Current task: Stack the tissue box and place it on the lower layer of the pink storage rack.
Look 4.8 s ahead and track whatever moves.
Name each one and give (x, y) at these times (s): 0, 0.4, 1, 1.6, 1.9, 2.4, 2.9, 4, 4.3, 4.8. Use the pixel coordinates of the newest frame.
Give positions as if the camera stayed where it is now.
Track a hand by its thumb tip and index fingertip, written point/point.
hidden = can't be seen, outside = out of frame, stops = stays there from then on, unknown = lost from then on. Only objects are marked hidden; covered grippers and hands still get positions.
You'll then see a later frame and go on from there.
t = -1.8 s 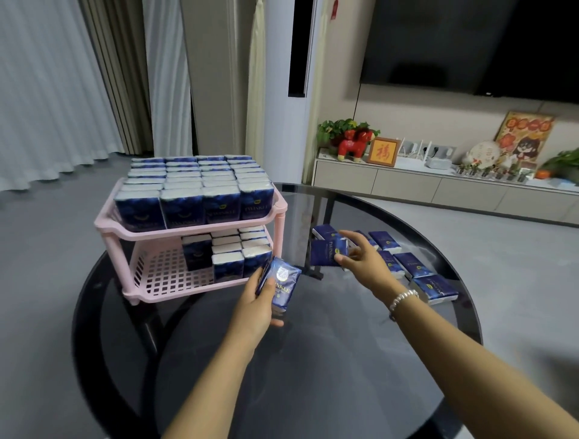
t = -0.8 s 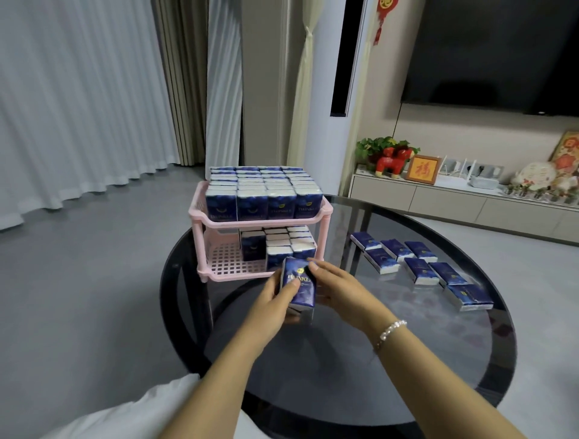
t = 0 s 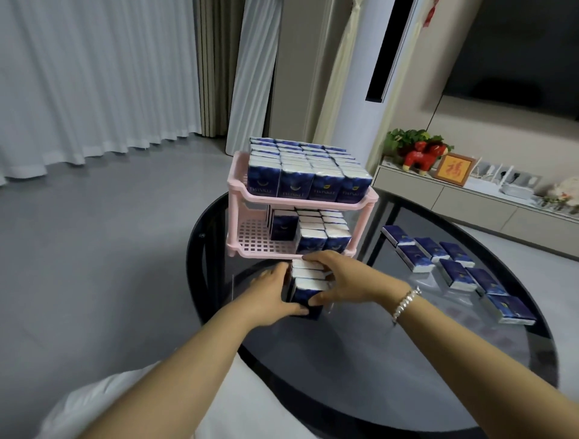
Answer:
small stack of blue tissue packs: (308, 274) (281, 238) (286, 220) (282, 222) (284, 225) stops
blue tissue pack: (309, 297) (285, 255) (290, 233) (286, 238) stops
blue tissue pack: (397, 236) (397, 236) (397, 236) (397, 236) (397, 236) (397, 236) (396, 231) (357, 263) (325, 280) (316, 295)
blue tissue pack: (414, 258) (414, 258) (414, 258) (414, 258) (414, 258) (414, 258) (423, 258) (386, 316) (365, 338) (336, 334)
blue tissue pack: (432, 249) (432, 249) (432, 249) (432, 249) (432, 249) (432, 249) (432, 249) (395, 285) (370, 302) (345, 306)
blue tissue pack: (457, 253) (457, 253) (457, 253) (457, 253) (457, 253) (457, 253) (457, 253) (415, 269) (390, 282) (369, 283)
blue tissue pack: (457, 275) (457, 275) (457, 275) (457, 275) (457, 275) (457, 275) (453, 271) (425, 320) (408, 341) (392, 341)
blue tissue pack: (486, 282) (486, 282) (486, 282) (486, 282) (486, 282) (486, 282) (478, 273) (439, 291) (421, 309) (400, 315)
blue tissue pack: (508, 310) (508, 310) (508, 310) (508, 310) (508, 310) (508, 310) (527, 311) (495, 318) (480, 333) (453, 333)
left hand: (312, 310)/(295, 263) (287, 270)/(268, 234) (286, 238)/(272, 217) (284, 245)/(271, 237) (286, 239)/(271, 221) (360, 253)/(356, 252) (434, 248)/(428, 237) (411, 280)/(400, 259) (384, 294)/(373, 272) (336, 291)/(323, 263)
right hand: (308, 299)/(301, 254) (284, 260)/(275, 226) (285, 232)/(282, 202) (285, 229)/(285, 209) (292, 234)/(292, 216) (391, 263)/(383, 255) (469, 264)/(482, 252) (425, 285)/(427, 262) (403, 305)/(402, 275) (371, 285)/(379, 287)

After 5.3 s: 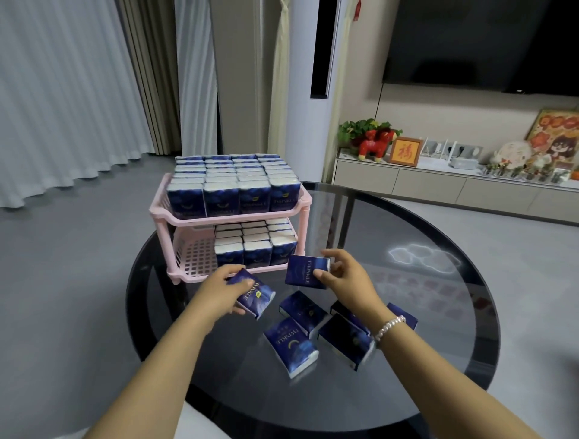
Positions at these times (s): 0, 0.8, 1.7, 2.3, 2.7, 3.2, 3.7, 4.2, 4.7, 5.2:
blue tissue pack: (252, 293) (251, 290) (247, 293) (235, 293) (234, 293) (221, 275) (220, 279) (231, 300) (229, 297) (221, 292)
blue tissue pack: (291, 346) (291, 346) (291, 346) (291, 346) (291, 346) (291, 346) (291, 346) (290, 346) (288, 319) (262, 265)
blue tissue pack: (303, 312) (303, 312) (303, 312) (300, 306) (284, 268) (254, 268) (244, 273) (238, 275) stops
blue tissue pack: (308, 272) (242, 279) (247, 280) (234, 280) (232, 281) (226, 273) (221, 278) (229, 294) (227, 292) (221, 290)
left hand: (252, 282)/(247, 267) (231, 281)/(230, 273) (238, 280)/(245, 278) (228, 277)/(231, 274) (226, 281)/(228, 273) (232, 280)/(227, 270) (233, 278)/(232, 272) (226, 278)/(226, 275) (226, 277)/(225, 275) (230, 280)/(231, 274)
right hand: (314, 268)/(319, 253) (249, 275)/(247, 259) (268, 261)/(265, 252) (287, 303)/(286, 289) (284, 259)/(278, 239) (247, 268)/(252, 274) (240, 272)/(246, 278) (276, 345)/(277, 312) (276, 309)/(277, 292) (267, 267)/(273, 269)

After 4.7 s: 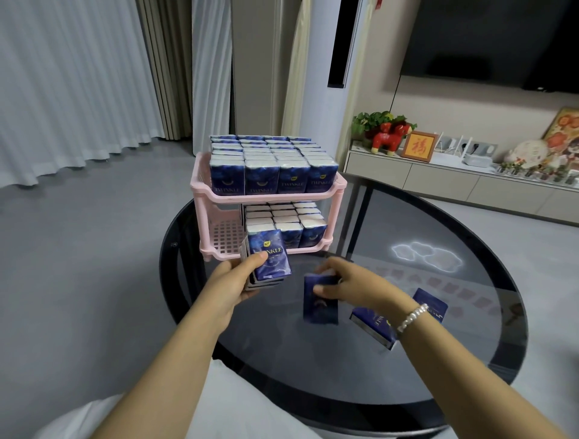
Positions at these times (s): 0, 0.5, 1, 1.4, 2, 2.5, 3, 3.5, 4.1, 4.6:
blue tissue pack: (261, 276) (253, 270) (253, 267) (278, 258) (277, 259) (228, 240) (224, 219) hidden hidden hidden
blue tissue pack: (321, 299) (297, 243) (277, 253) (288, 296) (283, 297) (235, 266) (226, 246) (223, 234) (228, 224) (229, 223)
blue tissue pack: (270, 254) (269, 256) (261, 263) (285, 273) (281, 275) (232, 253) (225, 232) (223, 218) (226, 209) (225, 208)
blue tissue pack: (263, 269) (259, 267) (257, 266) (282, 265) (280, 266) (234, 245) (228, 225) hidden hidden hidden
left hand: (265, 254)/(261, 252) (270, 256)/(269, 252) (280, 259)/(278, 250) (293, 310)/(268, 249) (292, 315)/(270, 256) (253, 280)/(218, 233) (235, 261)/(204, 228) (216, 245)/(206, 237) (213, 245)/(201, 229) (213, 246)/(202, 231)
right hand: (313, 287)/(312, 272) (306, 246)/(312, 248) (280, 258)/(292, 259) (288, 300)/(274, 241) (285, 308)/(269, 251) (249, 284)/(231, 232) (234, 252)/(221, 204) (226, 232)/(221, 207) (231, 226)/(232, 211) (225, 232)/(226, 207)

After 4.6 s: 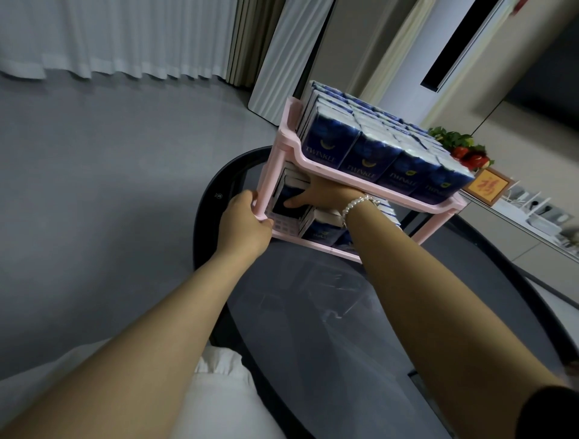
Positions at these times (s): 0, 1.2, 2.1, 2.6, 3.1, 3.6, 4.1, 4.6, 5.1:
blue tissue pack: (427, 398) (427, 398) (411, 345) (388, 319) (410, 339) (417, 346) (395, 326) (387, 319) (397, 316)
blue tissue pack: hidden hidden (439, 347) (430, 314) (397, 315) (400, 320) (381, 304) (370, 297) (374, 297)
blue tissue pack: (535, 426) (535, 426) (535, 426) (535, 426) (535, 426) (523, 416) (514, 388) (477, 347) (474, 328)
left hand: (268, 217)/(260, 194) (384, 319)/(371, 298) (424, 343)/(411, 319) (397, 305)/(382, 294) (430, 320)/(399, 307) (435, 325)/(409, 304) (406, 303)/(385, 288) (401, 300)/(393, 279) (447, 318)/(414, 302)
right hand: (283, 205)/(291, 176) (432, 334)/(425, 300) (476, 367)/(481, 346) (459, 336)/(459, 322) (460, 346)/(463, 300) (466, 398)/(481, 345) (476, 355)/(475, 334) (453, 326)/(447, 319) (434, 308)/(441, 304)

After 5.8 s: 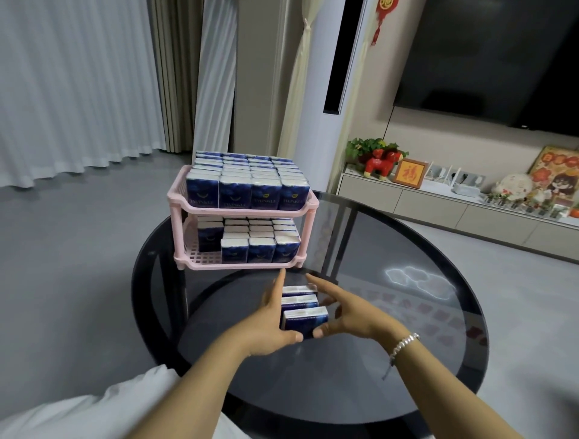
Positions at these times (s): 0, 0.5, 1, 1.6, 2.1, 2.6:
blue tissue pack: (299, 291) (297, 285) (216, 245) (192, 233) (201, 226) (200, 228)
blue tissue pack: (300, 302) (299, 294) (220, 253) (197, 239) (204, 233) (201, 234)
blue tissue pack: (305, 322) (302, 313) (216, 269) (189, 247) stops
left hand: (303, 334)/(284, 264) (299, 313)/(285, 265) (220, 277)/(208, 247) (198, 256)/(177, 232) (199, 256)/(177, 246) (200, 257)/(180, 245)
right hand: (311, 332)/(304, 273) (305, 321)/(306, 281) (225, 273)/(230, 239) (198, 256)/(198, 217) (203, 249)/(198, 215) (206, 241)/(203, 222)

